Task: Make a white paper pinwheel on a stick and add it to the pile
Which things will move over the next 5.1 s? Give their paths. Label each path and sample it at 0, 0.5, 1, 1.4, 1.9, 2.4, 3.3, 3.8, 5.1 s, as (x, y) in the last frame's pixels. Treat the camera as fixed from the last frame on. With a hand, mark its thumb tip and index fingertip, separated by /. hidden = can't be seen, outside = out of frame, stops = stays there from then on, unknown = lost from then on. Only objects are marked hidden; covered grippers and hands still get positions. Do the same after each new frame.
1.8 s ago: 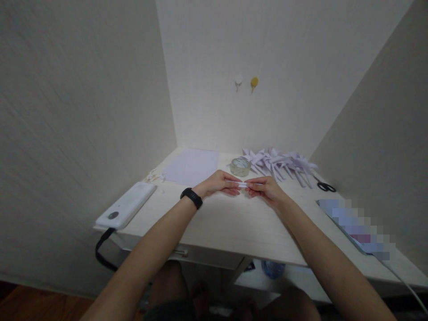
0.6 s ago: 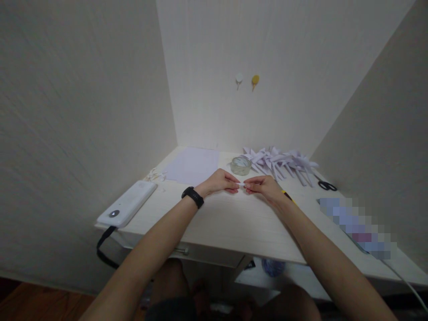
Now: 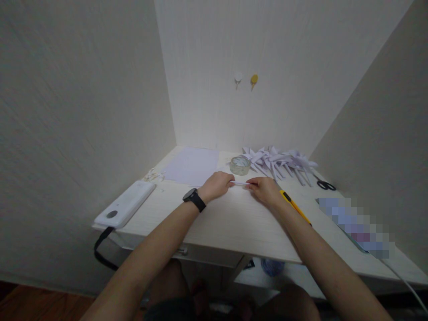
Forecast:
white paper strip rolled into a stick: (239, 184) (238, 183) (234, 180) (232, 180) (230, 180) (229, 181) (227, 183) (226, 181) (219, 173)
left hand: (233, 183)/(232, 185) (235, 185)/(236, 186) (240, 181)/(240, 181) (239, 180)/(239, 181) (241, 181)/(241, 183) (237, 182)/(240, 182) (238, 183)/(239, 183) (240, 182)/(240, 182) (234, 168)/(229, 169)
right hand: (248, 185)/(244, 185) (244, 185)/(242, 186) (245, 181)/(242, 180) (243, 179)/(243, 179) (243, 178)/(244, 178) (243, 180)/(242, 180) (246, 183)/(244, 185) (242, 180)/(241, 180) (281, 196)/(287, 200)

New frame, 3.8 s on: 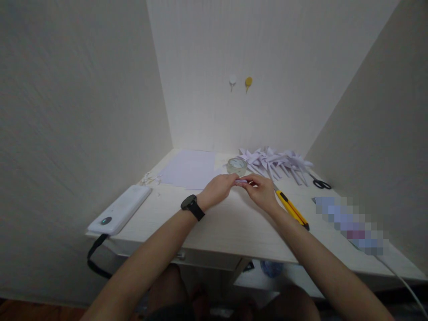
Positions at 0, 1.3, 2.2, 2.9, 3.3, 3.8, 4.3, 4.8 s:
white paper strip rolled into a stick: (223, 184) (217, 175) stops
yellow utility knife: (289, 204) (285, 202) (256, 192) (256, 188) (256, 180) (267, 202) stops
left hand: (238, 184)/(238, 184) (231, 170)/(226, 171) stops
right hand: (239, 182)/(239, 182) (279, 197)/(285, 201) (249, 185)/(248, 192) (247, 181)/(250, 189) (249, 168)/(247, 175) (260, 194)/(265, 195) (246, 177)/(244, 168) (240, 174)/(237, 174)

